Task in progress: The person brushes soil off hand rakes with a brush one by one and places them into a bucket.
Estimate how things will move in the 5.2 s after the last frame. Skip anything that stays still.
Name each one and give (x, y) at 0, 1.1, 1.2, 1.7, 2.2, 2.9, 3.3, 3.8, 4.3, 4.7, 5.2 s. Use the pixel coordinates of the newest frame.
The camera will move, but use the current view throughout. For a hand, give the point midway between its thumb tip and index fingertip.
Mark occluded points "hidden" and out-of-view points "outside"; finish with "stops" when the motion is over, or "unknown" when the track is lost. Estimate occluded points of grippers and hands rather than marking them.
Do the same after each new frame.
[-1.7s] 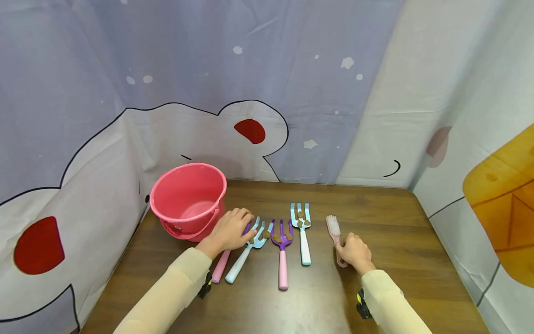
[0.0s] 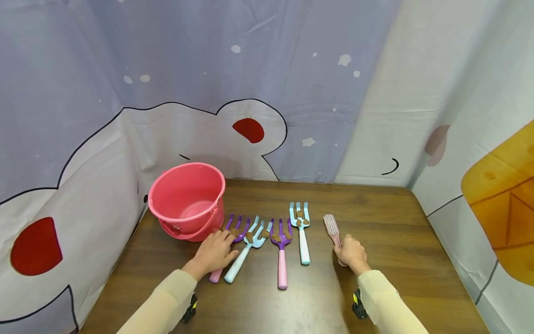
purple hand rake with pink handle: (227, 248) (227, 248) (227, 248) (227, 248) (228, 246) (226, 245) (225, 245) (225, 242) (227, 240) (230, 236) (237, 235)
pink scrub brush: (335, 237) (330, 235) (330, 234) (329, 234) (329, 234) (329, 236) (329, 236) (334, 230) (334, 225) (333, 224) (331, 221)
left hand: (237, 243) (228, 245) (228, 247) (228, 251) (226, 254) (222, 254) (221, 253) (220, 250) (221, 248) (224, 244) (230, 242)
right hand: (338, 245) (337, 243) (337, 243) (334, 242) (332, 243) (332, 243) (332, 243) (335, 236) (336, 233) (335, 230) (334, 227)

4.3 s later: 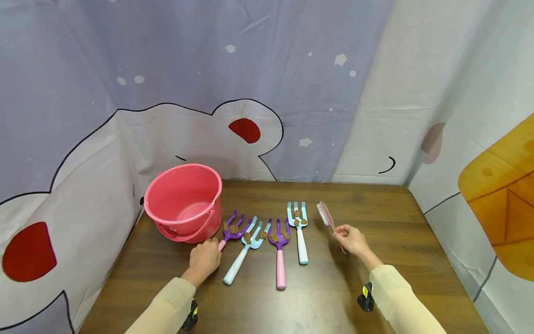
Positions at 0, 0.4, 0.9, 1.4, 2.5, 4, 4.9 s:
purple hand rake with pink handle: (224, 241) (228, 237) (235, 236) (246, 236) (267, 234) (275, 233) (269, 232)
pink scrub brush: (332, 225) (330, 223) (329, 220) (324, 218) (306, 220) (299, 225) (306, 218)
left hand: (219, 249) (222, 245) (228, 244) (238, 242) (258, 237) (265, 236) (260, 233)
right hand: (334, 232) (333, 230) (331, 226) (325, 223) (308, 224) (302, 226) (309, 220)

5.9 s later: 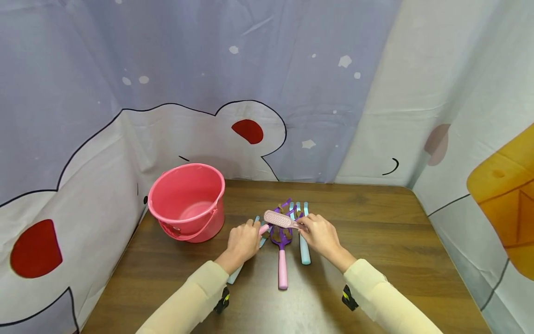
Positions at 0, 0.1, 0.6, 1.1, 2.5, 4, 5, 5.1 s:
pink scrub brush: (294, 224) (294, 223) (299, 219) (300, 217) (292, 221) (311, 209) (294, 217) (295, 217)
right hand: (298, 225) (299, 224) (303, 221) (305, 218) (297, 222) (313, 210) (297, 218) (297, 218)

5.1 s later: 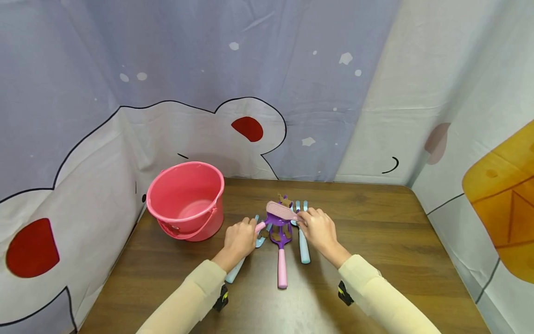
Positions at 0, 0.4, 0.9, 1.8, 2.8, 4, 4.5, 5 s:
pink scrub brush: (295, 216) (302, 214) (306, 210) (319, 206) (294, 220) (314, 208) (325, 205) (325, 204)
right hand: (298, 217) (305, 214) (311, 211) (322, 210) (299, 223) (317, 211) (328, 208) (329, 207)

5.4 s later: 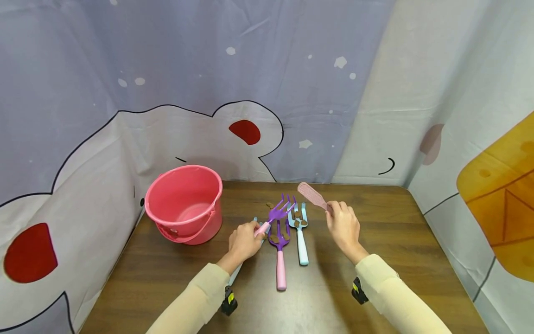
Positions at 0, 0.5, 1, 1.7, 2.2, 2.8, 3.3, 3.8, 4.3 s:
purple hand rake with pink handle: (268, 223) (269, 220) (270, 219) (273, 218) (274, 218) (277, 220) stops
pink scrub brush: (324, 204) (323, 205) (320, 204) (306, 209) (296, 215) (295, 217) (301, 215) (308, 211) (312, 209)
left hand: (262, 230) (264, 230) (267, 228) (272, 227) (274, 227) (276, 228) (276, 229) stops
right hand: (326, 208) (326, 207) (322, 207) (309, 212) (300, 217) (297, 219) (303, 217) (309, 214) (313, 211)

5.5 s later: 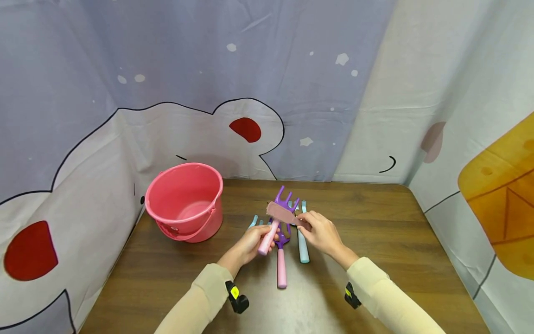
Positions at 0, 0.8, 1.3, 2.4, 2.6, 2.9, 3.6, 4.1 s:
purple hand rake with pink handle: (276, 221) (280, 220) (279, 221) (279, 223) (277, 221) (274, 219) (271, 216) (269, 209)
pink scrub brush: (295, 220) (301, 215) (303, 212) (321, 205) (324, 207) (327, 208) stops
left hand: (275, 228) (277, 228) (276, 230) (275, 232) (273, 231) (270, 229) (264, 222) (260, 213)
right hand: (298, 222) (304, 219) (306, 215) (323, 207) (325, 209) (328, 212) (333, 213) (333, 214)

